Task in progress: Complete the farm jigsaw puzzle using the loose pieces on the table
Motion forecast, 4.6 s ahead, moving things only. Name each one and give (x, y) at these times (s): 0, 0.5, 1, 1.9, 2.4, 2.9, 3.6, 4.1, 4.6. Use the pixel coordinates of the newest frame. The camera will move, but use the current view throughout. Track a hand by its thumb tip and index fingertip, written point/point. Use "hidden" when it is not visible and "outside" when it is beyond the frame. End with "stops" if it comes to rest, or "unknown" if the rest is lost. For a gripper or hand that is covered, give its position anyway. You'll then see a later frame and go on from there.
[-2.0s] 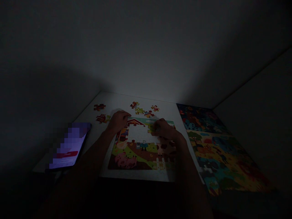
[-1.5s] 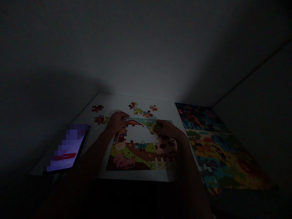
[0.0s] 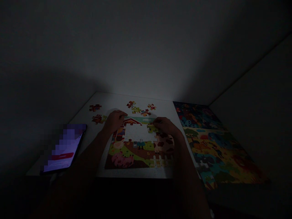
green puzzle piece: (151, 128) (153, 124) (150, 129) (148, 137) (148, 136) (161, 126) stops
right hand: (154, 124)/(153, 125) (155, 122)/(155, 119) (151, 132)/(150, 128) (152, 142)/(149, 132) (153, 139)/(149, 134) (164, 124)/(162, 123) (162, 126)/(163, 124) (164, 128)/(161, 126) (166, 125)/(163, 122)

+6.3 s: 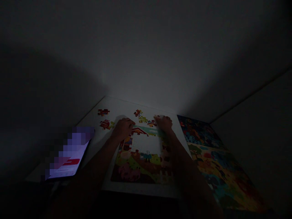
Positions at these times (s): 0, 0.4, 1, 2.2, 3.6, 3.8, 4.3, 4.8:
orange and pink puzzle piece: (157, 118) (162, 121) (162, 145) (157, 146) stops
yellow-green puzzle piece: (143, 119) (143, 119) (143, 119) (143, 119) (143, 119) (143, 119) (143, 120) (157, 131)
right hand: (156, 117)/(162, 118) (159, 120)/(165, 120) (163, 151)/(161, 143) (161, 148)/(160, 145) (153, 124)/(156, 121) (155, 124)/(155, 123) (141, 122)/(146, 117) (160, 133)/(157, 126)

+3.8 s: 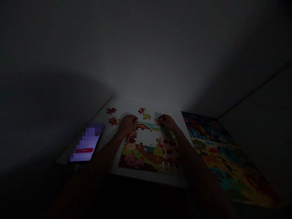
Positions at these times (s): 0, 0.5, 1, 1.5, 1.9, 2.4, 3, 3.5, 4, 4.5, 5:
blue and orange striped puzzle piece: (157, 121) (158, 121) (158, 122) (158, 122) (158, 122) (158, 122) (158, 122) (158, 122) (158, 120) (153, 120) (144, 130)
yellow-green puzzle piece: (146, 116) (146, 117) (159, 127) (172, 122) (160, 132) (160, 132) (159, 134) (159, 133) hidden hidden hidden
left hand: (135, 121)/(138, 121) (135, 121)/(138, 121) (135, 121)/(138, 121) (136, 120)/(137, 121) (135, 120)/(138, 120) (135, 120)/(137, 120) (135, 120)/(137, 120) (135, 121)/(137, 121) (136, 133)/(141, 132) (130, 157)/(133, 156) (129, 155)/(133, 155)
right hand: (158, 121)/(158, 120) (145, 120)/(150, 115) (161, 128)/(159, 123) (176, 122)/(174, 119) (162, 131)/(160, 130) (163, 134)/(161, 130) (162, 135)/(160, 135) (163, 137)/(162, 136) (156, 123)/(159, 120) (153, 121)/(154, 123) (146, 128)/(145, 127)

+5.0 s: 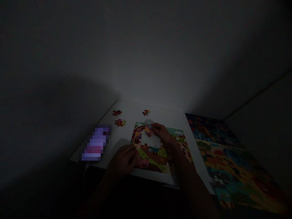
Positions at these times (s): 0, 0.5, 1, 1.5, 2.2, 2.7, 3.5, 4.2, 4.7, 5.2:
blue and orange striped puzzle piece: (149, 131) (144, 137) (143, 137) (144, 137) (142, 137) (143, 137) (144, 131) stops
right hand: (151, 129)/(149, 128) (146, 137)/(142, 136) (145, 140)/(144, 139) (144, 143)/(145, 140) (145, 142)/(142, 138) (145, 141)/(143, 137) (146, 133)/(145, 130) (144, 134)/(142, 131) (141, 131)/(138, 130) (117, 128)/(121, 122)

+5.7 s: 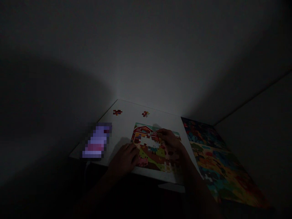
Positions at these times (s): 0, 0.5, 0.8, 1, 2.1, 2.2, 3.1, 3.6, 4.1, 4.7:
red and yellow puzzle piece: (146, 114) (146, 114) (146, 114) (146, 114) (151, 121) (151, 122) (154, 139) (155, 139) (153, 141) (152, 140)
right hand: (158, 134)/(157, 133) (153, 135)/(153, 134) (153, 137)/(152, 135) (149, 130)/(149, 132) (148, 122)/(153, 119) unknown

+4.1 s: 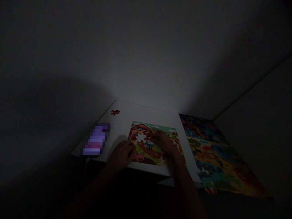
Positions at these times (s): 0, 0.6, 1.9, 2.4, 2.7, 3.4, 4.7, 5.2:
dark red puzzle piece: (115, 113) (115, 113) (119, 114) (140, 130) (141, 131) (141, 131) (141, 134) (140, 136)
right hand: (151, 139)/(149, 137) (148, 146)/(149, 136) (119, 117)/(123, 112) (143, 135)/(141, 127) (143, 134)/(139, 127) (144, 134)/(139, 127) (142, 136)/(144, 131) (141, 138)/(138, 134)

